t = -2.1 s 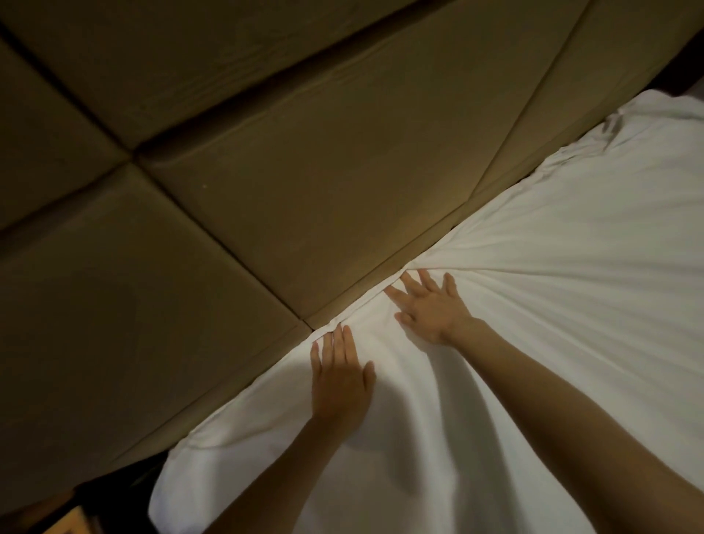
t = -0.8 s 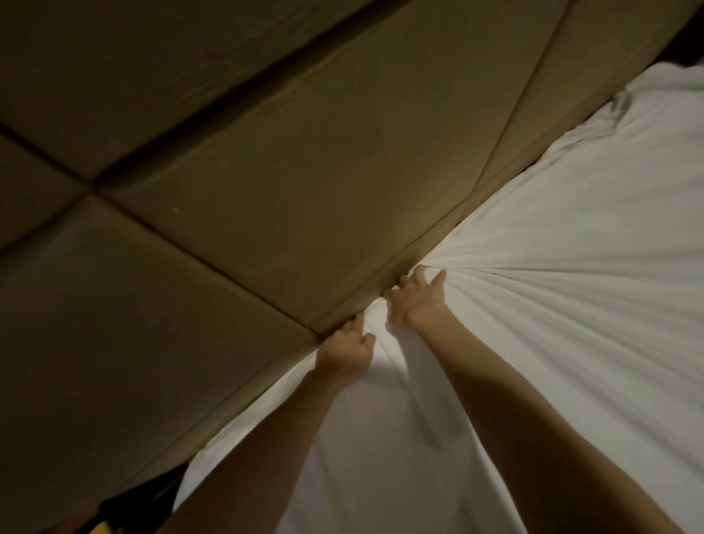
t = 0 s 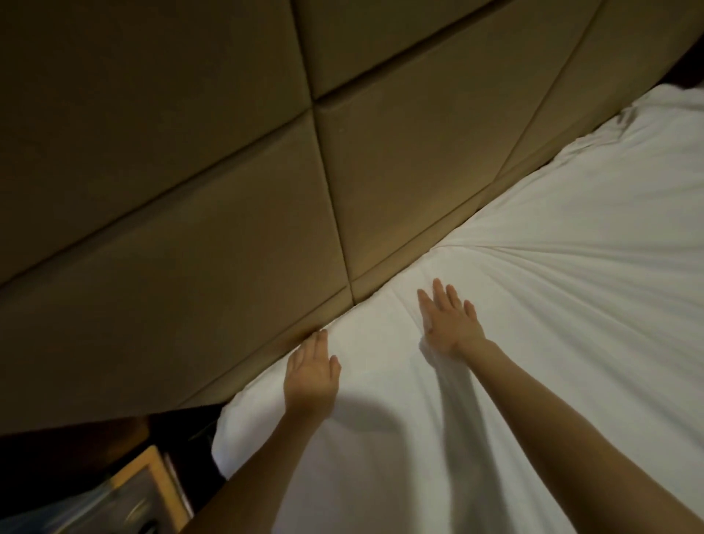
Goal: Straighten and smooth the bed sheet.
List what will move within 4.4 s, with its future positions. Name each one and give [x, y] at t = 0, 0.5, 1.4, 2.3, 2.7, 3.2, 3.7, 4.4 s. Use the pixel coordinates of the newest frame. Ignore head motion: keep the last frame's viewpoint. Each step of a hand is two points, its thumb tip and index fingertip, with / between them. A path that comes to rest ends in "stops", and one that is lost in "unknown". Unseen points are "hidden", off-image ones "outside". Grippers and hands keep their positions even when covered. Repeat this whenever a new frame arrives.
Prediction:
white bed sheet: [517, 325] [492, 358] [493, 366] [618, 410] [618, 410] [618, 410] [618, 410] [573, 324]
left hand: [333, 362]/[327, 352] [230, 425]/[223, 419] [217, 422]/[210, 424] [513, 388]/[508, 365] outside/[690, 344] outside [612, 250]/[609, 237] [552, 226]/[583, 218]
right hand: [430, 332]/[421, 287] [394, 377]/[394, 337] [388, 404]/[370, 367] outside outside outside outside [700, 233]/[698, 232]

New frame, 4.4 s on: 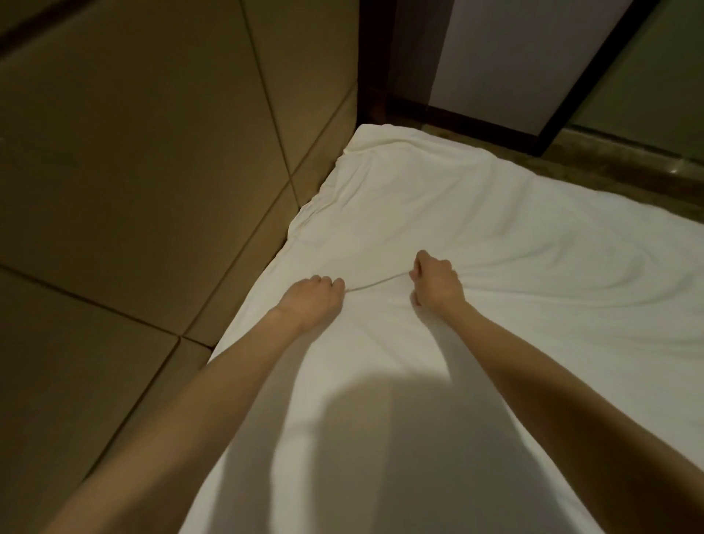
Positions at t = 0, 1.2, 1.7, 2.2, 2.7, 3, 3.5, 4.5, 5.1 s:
white bed sheet: [424, 336] [423, 320] [414, 311] [407, 309] [424, 290] [428, 295] [411, 292] [431, 296] [432, 295]
left hand: [297, 326]/[317, 310] [350, 267]/[351, 257] [309, 212]/[317, 202] [323, 214]/[340, 194] [330, 220]/[343, 205] [362, 202]/[348, 187] [350, 177]/[346, 185] [380, 207]/[361, 193] [339, 148]/[340, 146]
right hand: [422, 276]/[420, 274] [434, 256]/[437, 233] [402, 236]/[407, 213] [419, 175]/[416, 178] [408, 217]/[405, 200] [403, 213]/[409, 190] [409, 216]/[419, 189] [410, 219]/[414, 203] [409, 216]/[409, 200]

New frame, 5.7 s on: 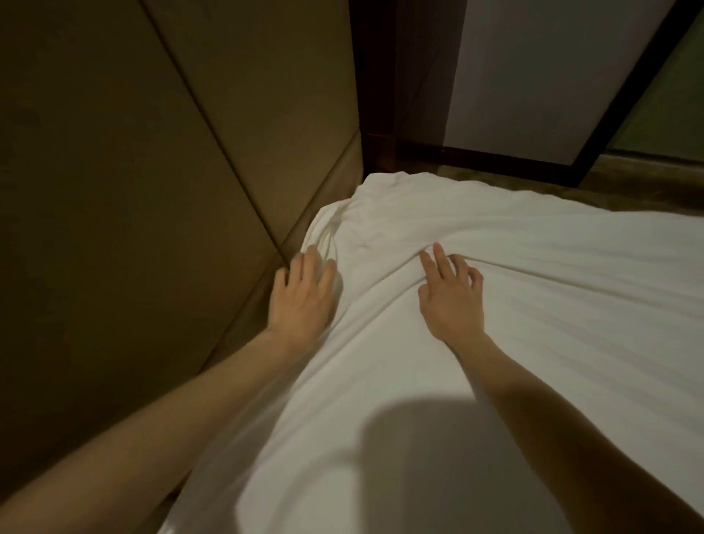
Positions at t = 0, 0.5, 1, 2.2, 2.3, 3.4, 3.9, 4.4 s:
white bed sheet: [440, 363] [423, 361] [430, 361] [368, 413] [369, 409] [364, 435] [370, 444] [463, 451]
left hand: [319, 307]/[321, 271] [311, 276]/[312, 276] [311, 289]/[311, 281] [273, 427]/[243, 416] [267, 415]/[244, 416] outside/[209, 489] [251, 464]/[238, 433] [245, 436]/[237, 405]
right hand: [427, 282]/[428, 259] [425, 282]/[427, 255] [430, 298]/[412, 267] [309, 348]/[268, 344] [307, 349]/[267, 339] [266, 395]/[261, 382] [253, 377]/[266, 354] [435, 291]/[433, 280]

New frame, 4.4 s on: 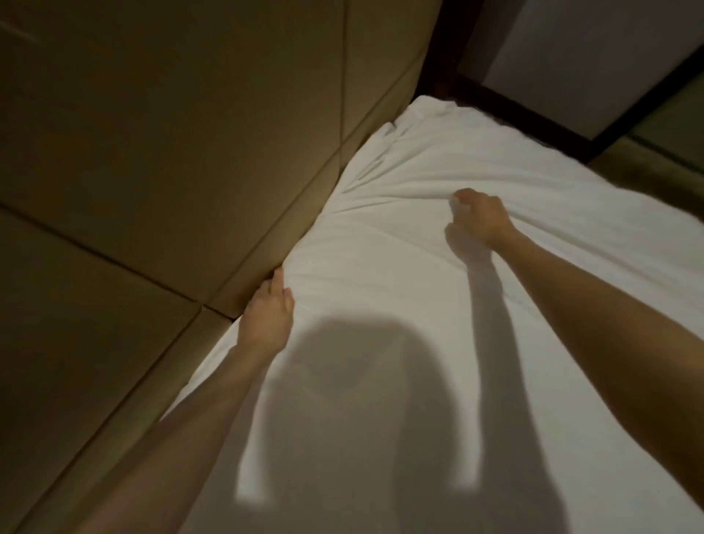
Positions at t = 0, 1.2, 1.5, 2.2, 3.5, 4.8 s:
white bed sheet: [445, 330] [525, 286] [521, 277] [502, 289] [463, 289] [419, 271]
left hand: [285, 290]/[276, 269] [487, 199]/[473, 183] [488, 191]/[489, 193] [470, 252]/[460, 227] [458, 258]/[452, 228] [455, 259]/[453, 228]
right hand: [460, 213]/[458, 206] [594, 238]/[599, 222] [594, 231]/[599, 235] [631, 237]/[626, 237] [544, 171]/[538, 167] [446, 133]/[442, 136]

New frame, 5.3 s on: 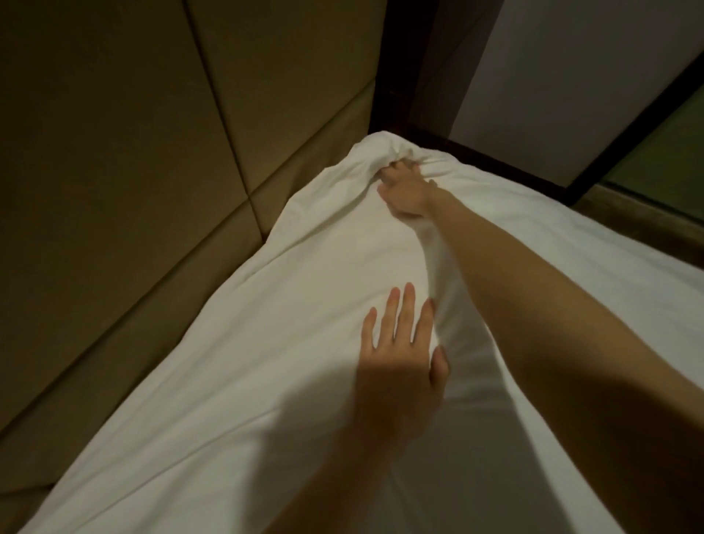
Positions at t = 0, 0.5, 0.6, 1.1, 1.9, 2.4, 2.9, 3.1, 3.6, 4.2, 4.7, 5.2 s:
white bed sheet: [385, 347] [401, 366] [400, 363] [406, 354] [400, 346] [404, 340] [431, 333] [430, 331] [407, 346] [405, 336] [435, 331] [438, 323]
left hand: [431, 349]/[426, 303] [437, 347]/[427, 302] [439, 325]/[429, 281] [347, 228]/[311, 211] [293, 291]/[257, 276] [281, 300]/[265, 277] [298, 267]/[279, 263] [300, 267]/[280, 258] [257, 346]/[230, 345] [301, 287]/[290, 245] [327, 232]/[315, 204] [331, 213]/[316, 199]
right hand: [383, 185]/[382, 167] [481, 248]/[480, 224] [476, 247]/[478, 222] [474, 248]/[477, 222] [471, 250]/[476, 223] [301, 247]/[286, 223] [299, 226]/[295, 229] [296, 216]/[305, 222] [305, 237]/[302, 241] [339, 205]/[336, 183] [343, 190]/[335, 181] [363, 185]/[357, 176]

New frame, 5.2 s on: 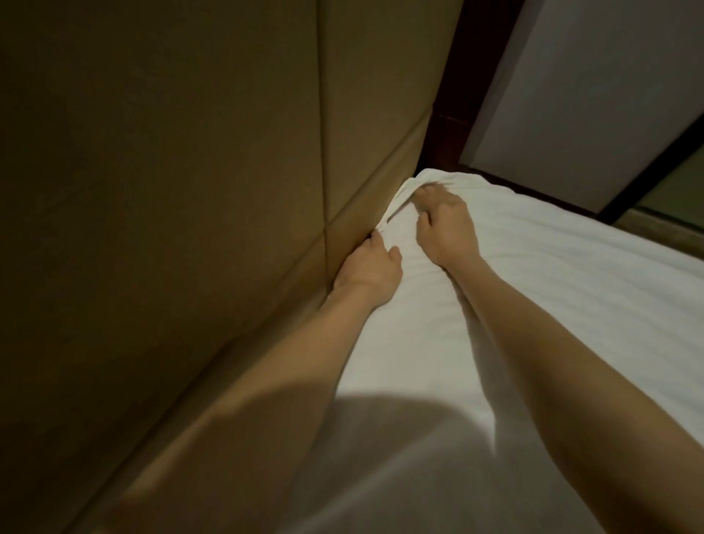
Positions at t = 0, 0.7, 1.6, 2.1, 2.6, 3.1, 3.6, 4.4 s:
white bed sheet: [479, 358] [479, 348] [511, 382] [486, 414] [502, 481] outside outside hidden
left hand: [391, 245]/[370, 230] [394, 271]/[378, 258] [409, 222]/[386, 224] [435, 322]/[424, 284] outside/[402, 478] unknown
right hand: [426, 214]/[415, 205] [404, 207]/[395, 202] [495, 291]/[492, 254] [507, 314]/[507, 282] outside/[559, 482] unknown

